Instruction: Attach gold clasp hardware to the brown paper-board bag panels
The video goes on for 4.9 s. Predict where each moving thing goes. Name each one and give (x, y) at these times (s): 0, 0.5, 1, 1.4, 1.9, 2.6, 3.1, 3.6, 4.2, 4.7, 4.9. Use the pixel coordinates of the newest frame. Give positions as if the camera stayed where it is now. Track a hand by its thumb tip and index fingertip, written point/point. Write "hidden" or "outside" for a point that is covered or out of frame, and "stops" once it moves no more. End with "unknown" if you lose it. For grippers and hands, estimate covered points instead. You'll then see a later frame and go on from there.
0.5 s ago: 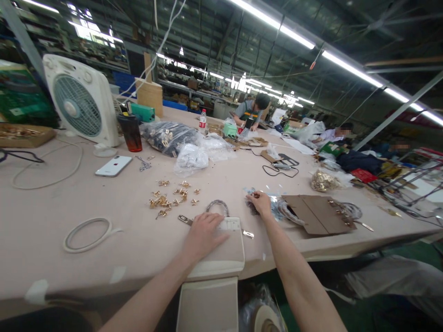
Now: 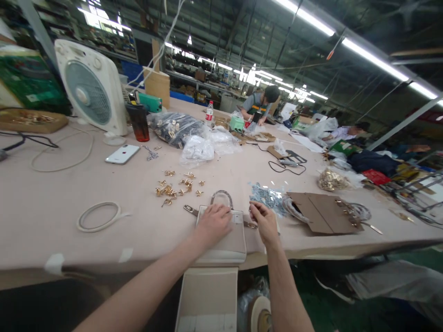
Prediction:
small silver backing plate: (251, 205) (241, 210) (241, 212) (240, 215) (237, 215) stops
left hand: (230, 226)/(233, 215) (242, 219)/(236, 215) (240, 216)/(236, 214) (240, 224)/(236, 213) (239, 222)/(236, 214) (236, 220)/(234, 214) (240, 221)/(235, 213) (229, 221)/(231, 212) (222, 221)/(221, 210) stops
right hand: (253, 197)/(250, 194) (243, 208)/(241, 207) (244, 210)/(242, 209) (247, 212)/(244, 210) (241, 213)/(239, 215) (237, 212)/(235, 212) (248, 212)/(244, 210) (248, 211)/(243, 211) (253, 210)/(248, 208) (265, 201)/(261, 197) (263, 194)/(260, 191)

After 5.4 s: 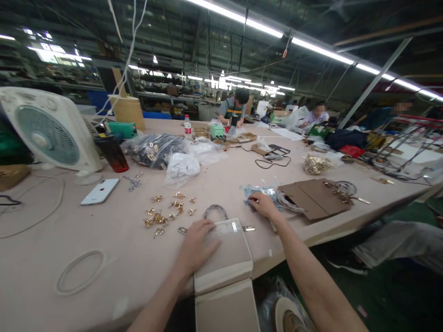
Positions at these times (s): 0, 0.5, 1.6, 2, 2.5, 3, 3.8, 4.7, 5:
wide silver backing plate: hidden (247, 201) (222, 224) (218, 226) (217, 229) stops
left hand: (218, 239)/(217, 227) (218, 240)/(217, 227) (220, 240)/(218, 226) (220, 240)/(218, 226) (219, 240)/(218, 226) (217, 237)/(218, 227) (215, 231)/(219, 226) stops
right hand: (252, 201)/(248, 200) (249, 203)/(246, 201) (223, 224)/(223, 226) (217, 228)/(217, 230) (217, 229)/(215, 231) (220, 230)/(215, 230) (221, 229)/(217, 229) (228, 229)/(226, 221) (244, 221)/(240, 215)

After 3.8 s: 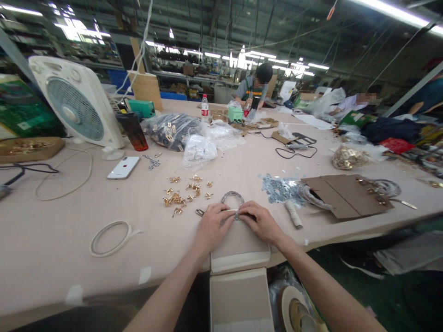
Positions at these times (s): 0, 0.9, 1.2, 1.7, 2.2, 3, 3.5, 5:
small silver backing plate: hidden hidden hidden hidden (264, 189) (223, 220) (221, 221) (214, 224)
left hand: (234, 217)/(238, 213) (234, 218)/(239, 213) (233, 216)/(238, 212) (225, 214)/(231, 205) (213, 210)/(220, 200) (221, 228)/(222, 217) (220, 223)/(222, 220) (220, 228)/(220, 216)
right hand: (241, 216)/(236, 216) (248, 218)/(246, 209) (266, 211)/(262, 205) (270, 188)/(264, 184) (265, 189)/(263, 190) (225, 214)/(224, 210) (224, 216)/(222, 212) (219, 218)/(217, 218)

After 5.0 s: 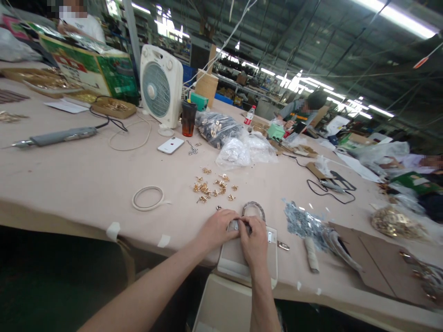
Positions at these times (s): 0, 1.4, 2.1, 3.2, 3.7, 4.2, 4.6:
wrapped cylindrical pressing tool: (311, 255) (321, 251) (290, 244) (289, 238) (282, 222) (279, 227) (283, 229)
left hand: (238, 232)/(242, 221) (275, 259)/(280, 241) (274, 256)/(278, 241) (274, 253)/(271, 233) stops
right hand: (242, 222)/(240, 221) (330, 250)/(321, 242) (315, 240)/(303, 246) (311, 225)/(299, 230) (293, 203)/(286, 210) (288, 214)/(279, 224) (303, 218)/(293, 229)

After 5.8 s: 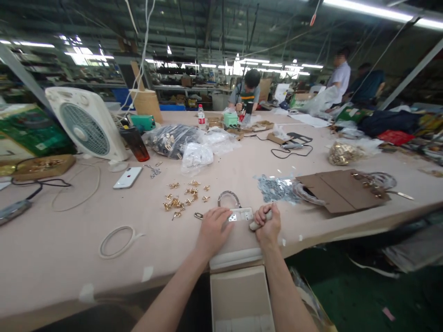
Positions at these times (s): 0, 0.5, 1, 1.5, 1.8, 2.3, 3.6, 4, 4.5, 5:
wrapped cylindrical pressing tool: (261, 220) (255, 217) (235, 218) (231, 216) (228, 212) (229, 206) (225, 214) (226, 212) (224, 220) (220, 214)
right hand: (274, 203)/(267, 213) (263, 201)/(259, 211) (244, 204)/(240, 216) (238, 203)/(235, 214) (231, 196)/(229, 208) (231, 181)/(232, 191) (229, 192)/(231, 206) (230, 193)/(232, 207) (227, 203)/(228, 218) (218, 199)/(221, 211)

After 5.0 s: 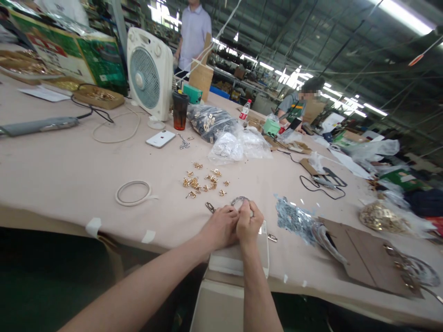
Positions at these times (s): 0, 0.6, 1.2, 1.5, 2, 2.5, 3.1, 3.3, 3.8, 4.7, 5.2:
wrapped cylindrical pressing tool: (242, 219) (247, 214) (254, 219) (252, 222) (265, 246) (265, 248) (259, 243) (240, 227) (233, 229) (240, 218) (230, 218)
left hand: (242, 233)/(246, 222) (248, 236)/(248, 220) (247, 237)/(245, 222) (246, 236)/(246, 222) (248, 240)/(248, 215) (227, 218)/(228, 204) (227, 223)/(231, 214) (227, 223)/(231, 214) (227, 222)/(230, 215) (230, 235)/(231, 216) (230, 233)/(230, 220)
right hand: (247, 202)/(243, 216) (254, 192)/(248, 204) (260, 204)/(255, 218) (256, 208)/(251, 224) (286, 234)/(276, 246) (290, 238)/(276, 247) (283, 229)/(271, 238) (265, 219)/(250, 228) (251, 221)/(240, 230) (260, 202)/(250, 211) (247, 201)/(238, 212)

